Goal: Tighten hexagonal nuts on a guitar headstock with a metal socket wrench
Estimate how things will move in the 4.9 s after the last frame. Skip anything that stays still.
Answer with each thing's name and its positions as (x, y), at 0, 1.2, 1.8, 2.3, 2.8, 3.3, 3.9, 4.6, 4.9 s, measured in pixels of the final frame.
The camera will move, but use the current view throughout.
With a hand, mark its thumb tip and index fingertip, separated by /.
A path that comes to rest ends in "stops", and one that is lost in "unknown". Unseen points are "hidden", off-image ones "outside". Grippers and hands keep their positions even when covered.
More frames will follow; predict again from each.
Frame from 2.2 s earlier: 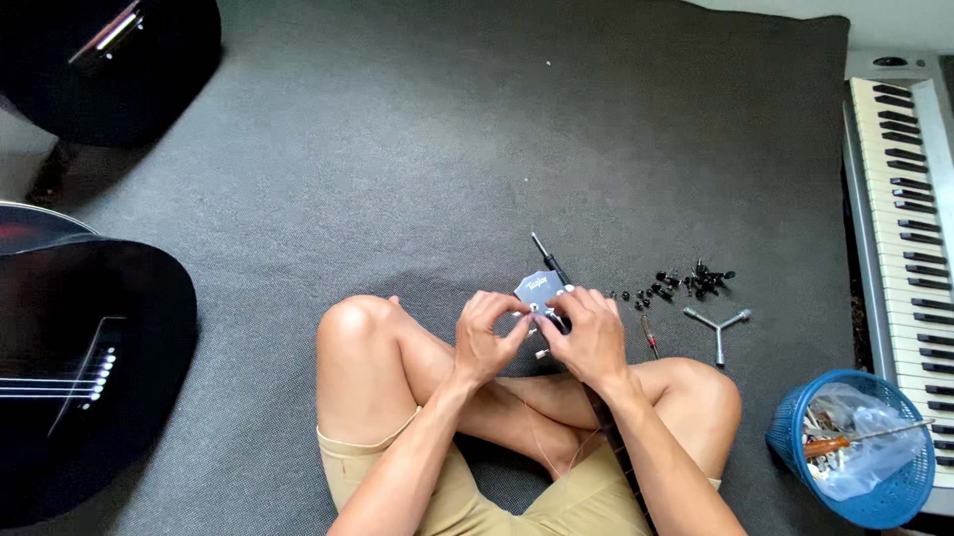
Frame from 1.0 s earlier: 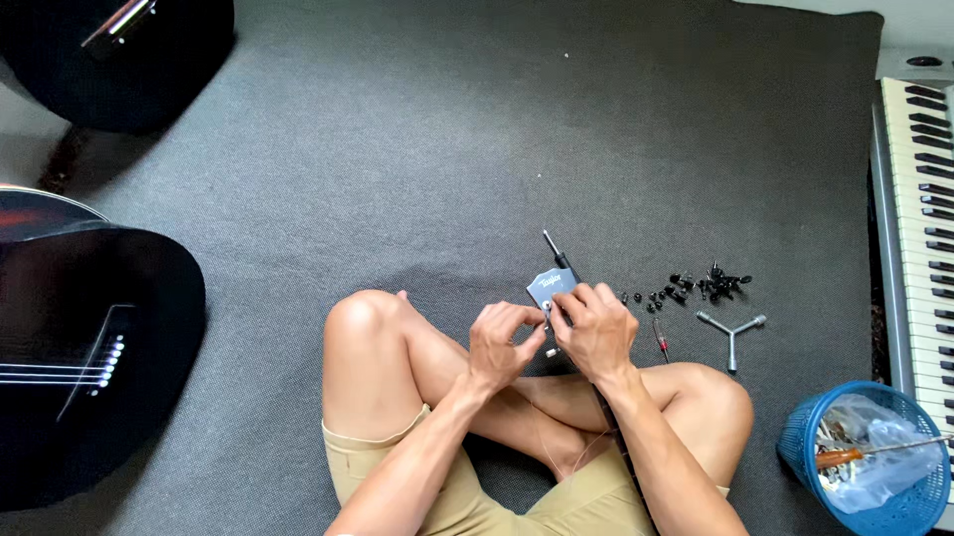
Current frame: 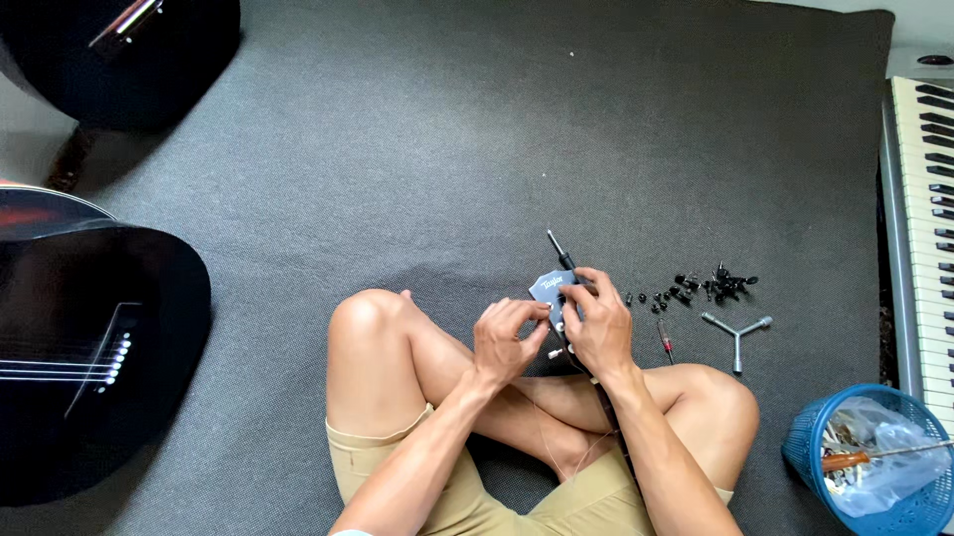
acoustic guitar with dark Taylor headstock: (598, 386) (599, 388) (600, 385) (600, 387) (607, 384) (610, 383) (608, 386) (602, 403) (572, 416)
left hand: (547, 318)/(548, 319) (545, 315)/(545, 317) (545, 314)/(545, 316) (532, 303)/(533, 303) (548, 308)/(542, 312) (539, 301)/(539, 311) (549, 309)/(538, 301) (562, 300)/(552, 278) (532, 319)/(519, 296)
right hand: (569, 298)/(562, 294) (566, 299)/(569, 307) (559, 302)/(565, 301) (582, 286)/(584, 294) (564, 306)/(566, 308) (585, 292)/(584, 312) (620, 303)/(604, 305) (579, 298)/(576, 309) (541, 313)/(542, 322)

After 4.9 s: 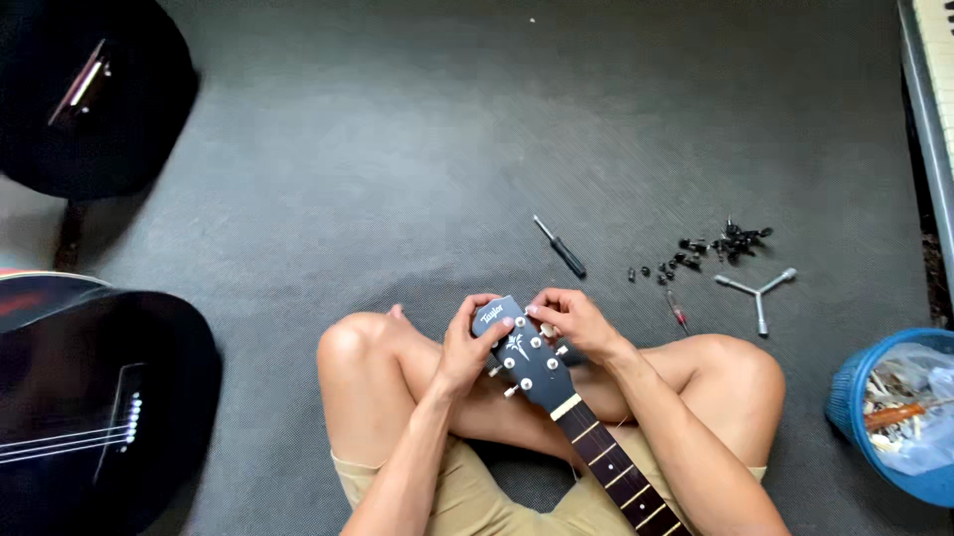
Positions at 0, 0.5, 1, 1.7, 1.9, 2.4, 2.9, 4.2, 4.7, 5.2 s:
right hand: (526, 309)/(529, 318) (526, 303)/(527, 310) (533, 308)/(527, 295) (532, 302)/(530, 310) (528, 298)/(540, 315) (532, 303)/(534, 311) (535, 315)/(529, 302) (537, 313)/(530, 299) (532, 295)/(539, 312) (532, 301)/(533, 312)

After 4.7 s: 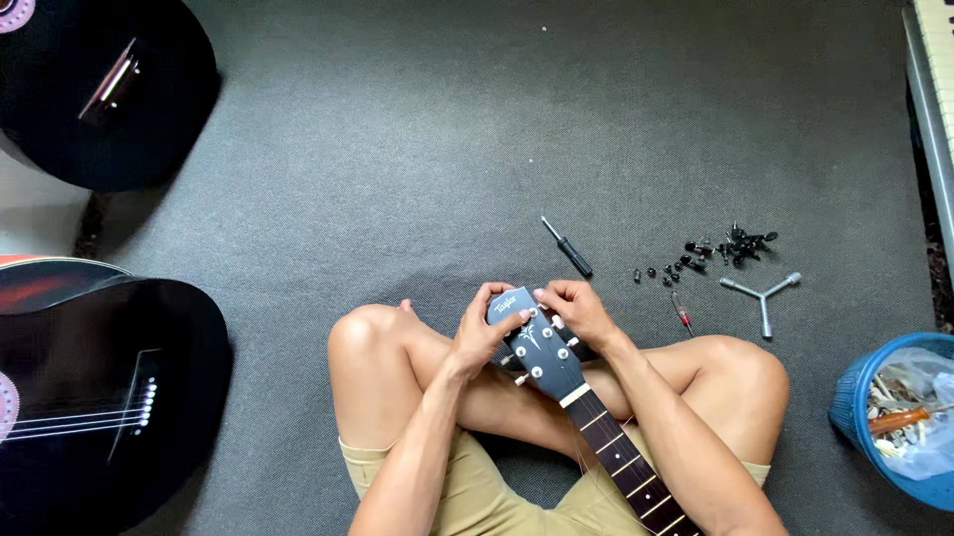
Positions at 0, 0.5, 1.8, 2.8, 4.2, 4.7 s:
right hand: (538, 291)/(545, 308) (538, 296)/(539, 307) (542, 296)/(538, 303) (541, 299)/(536, 293) (540, 298)/(533, 287) (542, 294)/(547, 312)

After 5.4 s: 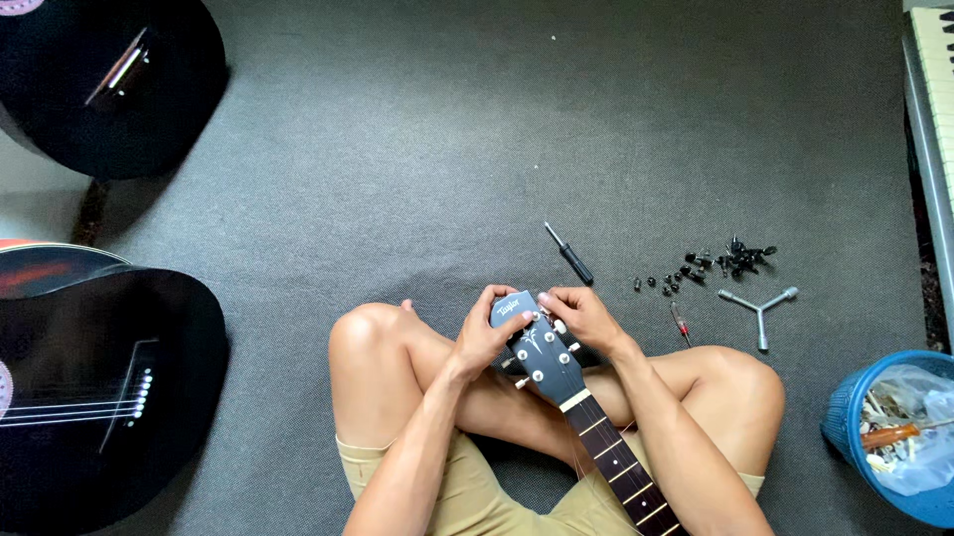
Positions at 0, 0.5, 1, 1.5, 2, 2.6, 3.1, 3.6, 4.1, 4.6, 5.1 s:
right hand: (543, 297)/(551, 318) (545, 302)/(541, 310) (550, 312)/(542, 301) (550, 311)/(543, 299) (543, 297)/(550, 318) (544, 299)/(544, 315) (547, 307)/(538, 304) (552, 313)/(544, 301) (540, 300)/(540, 305) (543, 298)/(548, 317) (547, 306)/(539, 305)

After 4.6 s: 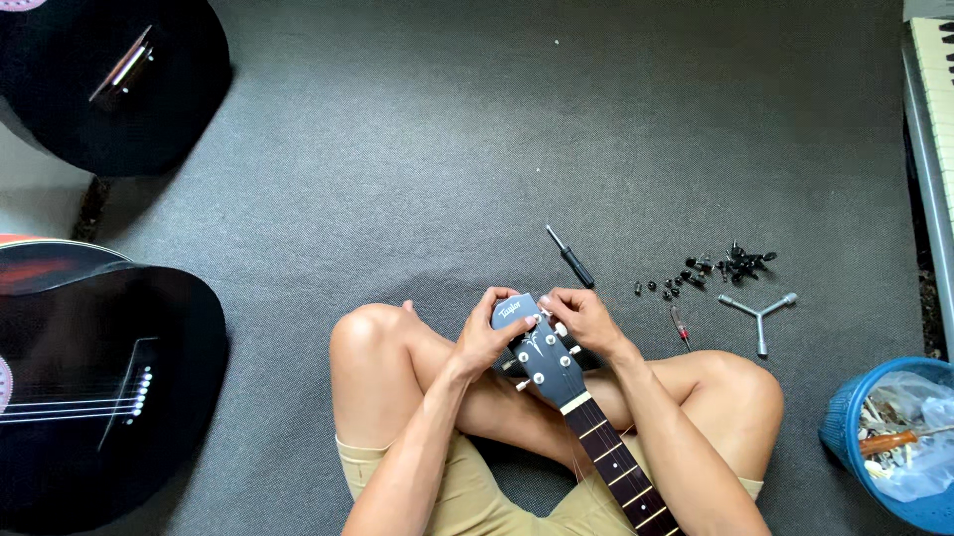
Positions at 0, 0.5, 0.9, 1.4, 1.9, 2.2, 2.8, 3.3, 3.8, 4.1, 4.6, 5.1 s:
right hand: (544, 299)/(550, 318) (549, 307)/(540, 306) (545, 300)/(547, 306) (545, 303)/(546, 313) (553, 312)/(543, 302) (545, 302)/(554, 319) (548, 304)/(542, 312) (554, 316)/(546, 301) (545, 298)/(552, 316) (551, 314)/(542, 301) (546, 308)/(543, 296) (545, 297)/(552, 315)

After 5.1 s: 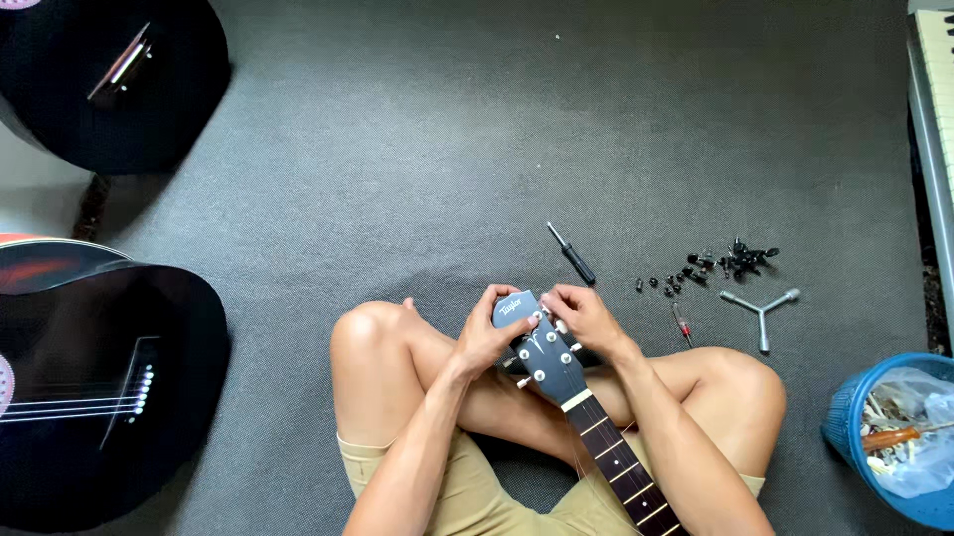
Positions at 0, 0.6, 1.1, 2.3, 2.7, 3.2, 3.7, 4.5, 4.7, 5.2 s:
left hand: (539, 322)/(521, 294) (532, 303)/(539, 296) (534, 307)/(542, 295) (525, 306)/(535, 289) (532, 305)/(535, 300) (530, 305)/(528, 305) stops
right hand: (546, 296)/(553, 314) (541, 318)/(541, 314) (543, 321)/(546, 323) (548, 304)/(542, 298) (543, 299)/(539, 302) (543, 322)/(541, 318) stops

